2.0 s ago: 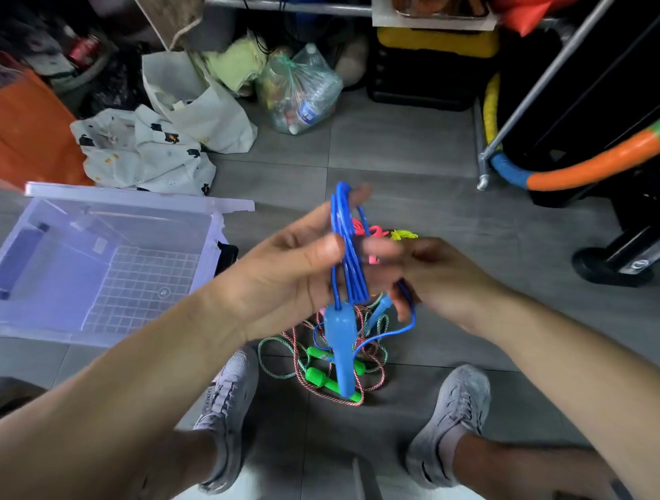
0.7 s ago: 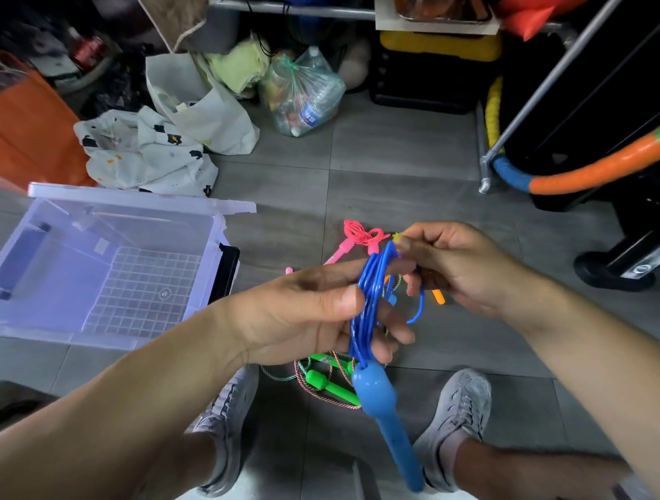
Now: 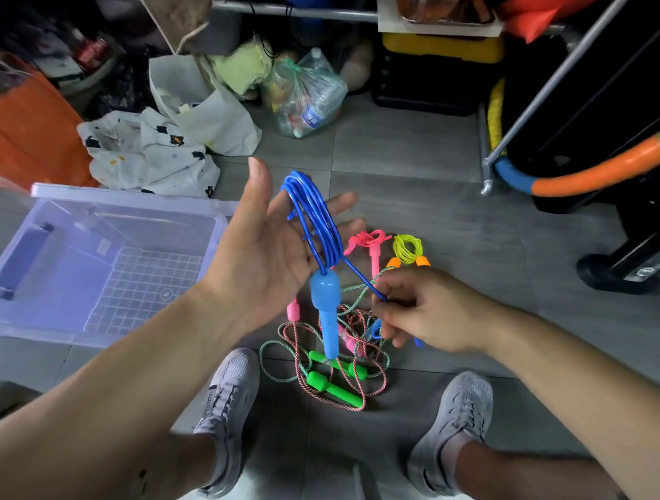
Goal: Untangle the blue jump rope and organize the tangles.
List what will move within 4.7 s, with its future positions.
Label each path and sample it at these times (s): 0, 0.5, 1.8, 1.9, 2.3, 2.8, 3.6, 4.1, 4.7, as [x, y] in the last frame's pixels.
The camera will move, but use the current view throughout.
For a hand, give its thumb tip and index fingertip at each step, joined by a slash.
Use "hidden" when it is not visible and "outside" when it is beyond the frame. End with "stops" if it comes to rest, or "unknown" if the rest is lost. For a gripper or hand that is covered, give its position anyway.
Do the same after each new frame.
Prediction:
blue jump rope: [322, 247] [352, 277] [334, 252] [344, 252] [372, 289] [354, 278] [331, 239] [355, 289] [374, 315]
left hand: [258, 167]/[327, 188] [316, 248]/[329, 261] [341, 220]/[359, 258] [364, 253]/[359, 282] [367, 264]/[394, 295] [316, 184]/[402, 256] [258, 143]/[351, 170] [364, 248]/[391, 272] [385, 302]/[381, 309]
right hand: [372, 304]/[374, 311] [375, 296]/[375, 293] [369, 317]/[386, 327] [374, 319]/[396, 329] [395, 257]/[387, 249] [388, 246]/[401, 261] [379, 278]/[371, 296] [372, 316]/[388, 325] [399, 257]/[400, 258]

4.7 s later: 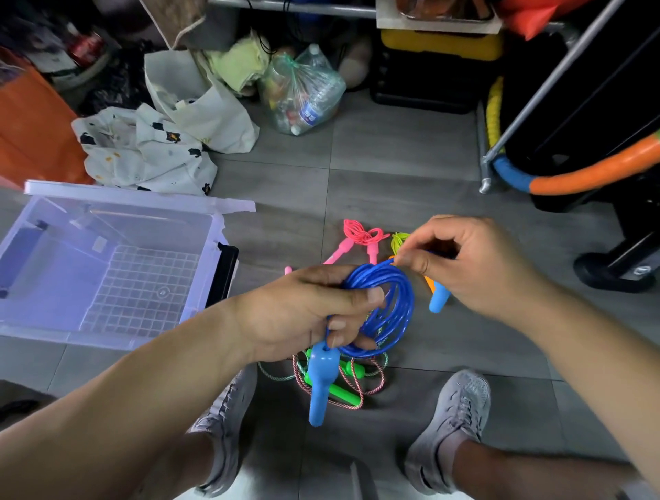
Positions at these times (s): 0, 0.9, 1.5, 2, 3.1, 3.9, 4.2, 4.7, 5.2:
blue jump rope: [371, 314] [378, 297] [380, 308] [361, 287] [326, 258] [346, 260] [362, 264] [363, 264] [372, 260]
left hand: [382, 302]/[378, 308] [355, 248]/[349, 275] [375, 273]/[361, 308] [356, 247]/[346, 278] [303, 217]/[309, 245] [320, 212]/[327, 228] [335, 229]/[343, 247] [337, 240]/[346, 264] [345, 240]/[356, 257]
right hand: [396, 256]/[397, 257] [427, 202]/[426, 208] [392, 229]/[382, 243] [358, 282]/[342, 268] [413, 311]/[356, 267] [409, 241]/[417, 219] [406, 224]/[407, 192] [411, 216]/[410, 195] [420, 215]/[416, 193]

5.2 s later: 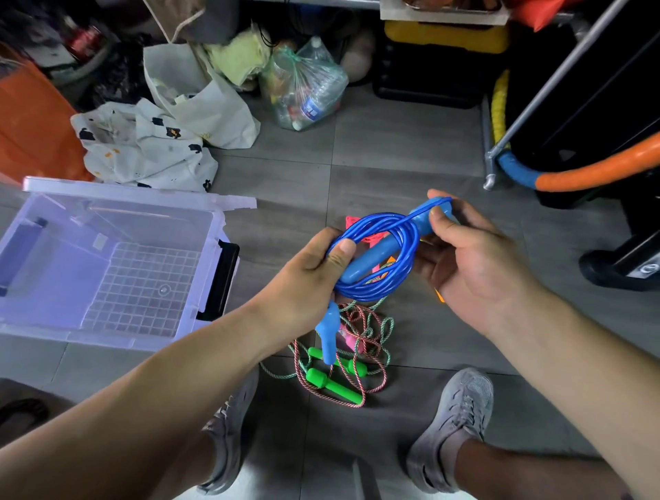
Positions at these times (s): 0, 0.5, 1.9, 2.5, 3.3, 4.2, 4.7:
blue jump rope: [376, 260] [378, 272] [383, 280] [357, 237] [336, 252] [340, 242] [336, 256]
left hand: [349, 239]/[360, 256] [357, 251]/[374, 261] [358, 276]/[375, 275] [332, 230]/[341, 236] [314, 206]/[315, 216] [333, 236]/[337, 217] [332, 249]/[325, 232]
right hand: [425, 213]/[422, 191] [426, 224]/[418, 197] [421, 219]/[392, 231] [368, 287]/[367, 251] [408, 280]/[419, 276] [334, 318]/[356, 283] [376, 286]/[375, 258]

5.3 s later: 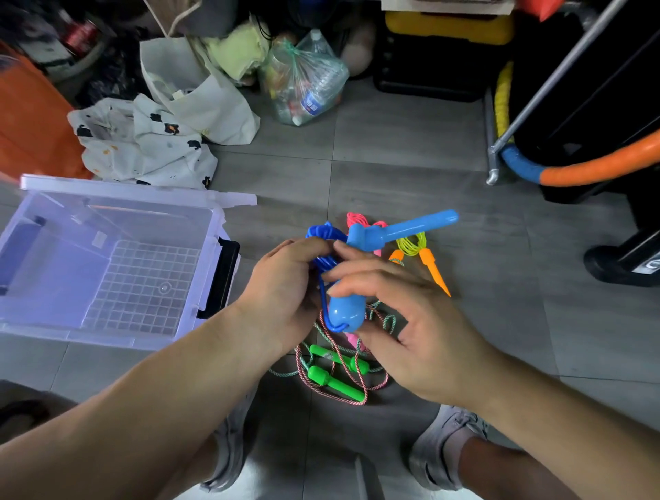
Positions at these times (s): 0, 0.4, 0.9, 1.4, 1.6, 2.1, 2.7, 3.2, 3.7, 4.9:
blue jump rope: [338, 258] [338, 253] [350, 258] [370, 264] [371, 273] [356, 273] [340, 258] [341, 262] [332, 263] [465, 236]
left hand: [341, 250]/[342, 246] [333, 245]/[336, 241] [344, 240]/[355, 243] [358, 250]/[371, 248] [357, 251]/[378, 254] [333, 238]/[354, 247] [323, 219]/[331, 214] [331, 216]/[336, 216] [325, 222]/[324, 235] [464, 241]/[455, 248]
right hand: [348, 318]/[333, 293] [358, 311]/[352, 284] [377, 261]/[376, 242] [370, 273]/[392, 239] [369, 289]/[366, 279] [392, 337]/[378, 293] [386, 356]/[363, 326] [377, 283]/[362, 311] [363, 327]/[361, 332] [475, 236]/[477, 237]

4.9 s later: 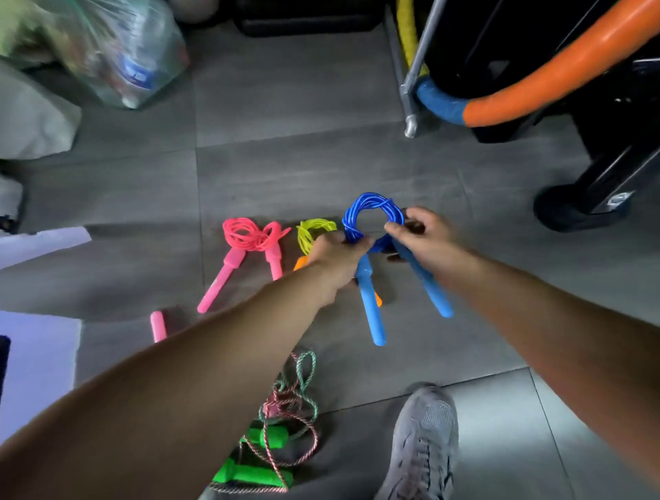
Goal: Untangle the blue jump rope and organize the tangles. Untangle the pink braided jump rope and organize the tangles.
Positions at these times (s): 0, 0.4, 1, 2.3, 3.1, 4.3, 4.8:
blue jump rope: [373, 229] [388, 223] [380, 219] [374, 219] [369, 220] [335, 266] [335, 266]
pink braided jump rope: [278, 412] [278, 412] [278, 412] [278, 412] [278, 412] [278, 412] [238, 391]
left hand: [373, 237]/[365, 248] [384, 228]/[366, 241] [367, 228]/[353, 230] [375, 235]/[355, 213] [357, 232]/[348, 219] [226, 408]/[226, 401] [250, 427]/[252, 418]
right hand: [386, 226]/[389, 227] [398, 231]/[404, 222] [391, 235]/[395, 225] [385, 234]/[399, 201] [399, 219]/[404, 213] [293, 397]/[298, 391] [261, 415]/[274, 390]

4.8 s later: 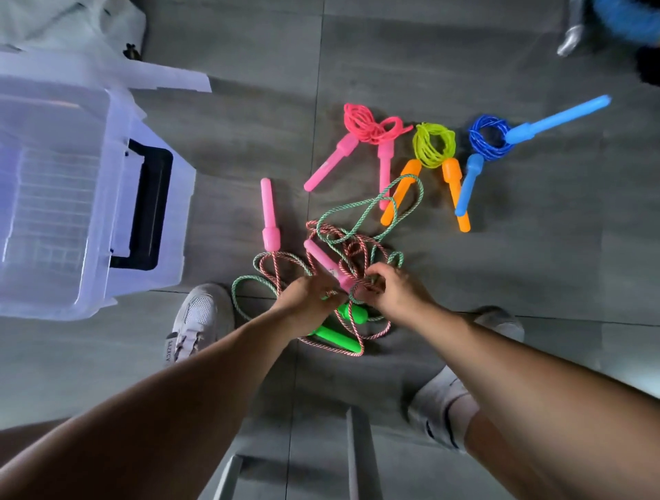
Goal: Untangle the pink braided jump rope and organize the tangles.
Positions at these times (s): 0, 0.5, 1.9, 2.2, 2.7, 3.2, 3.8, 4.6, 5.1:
pink braided jump rope: [330, 268] [325, 275] [302, 327] [352, 303] [330, 243] [299, 205] [370, 218] [364, 190] [344, 167]
left hand: [349, 296]/[345, 291] [307, 274]/[310, 285] unknown
right hand: [354, 291]/[364, 276] [359, 294]/[366, 307] unknown

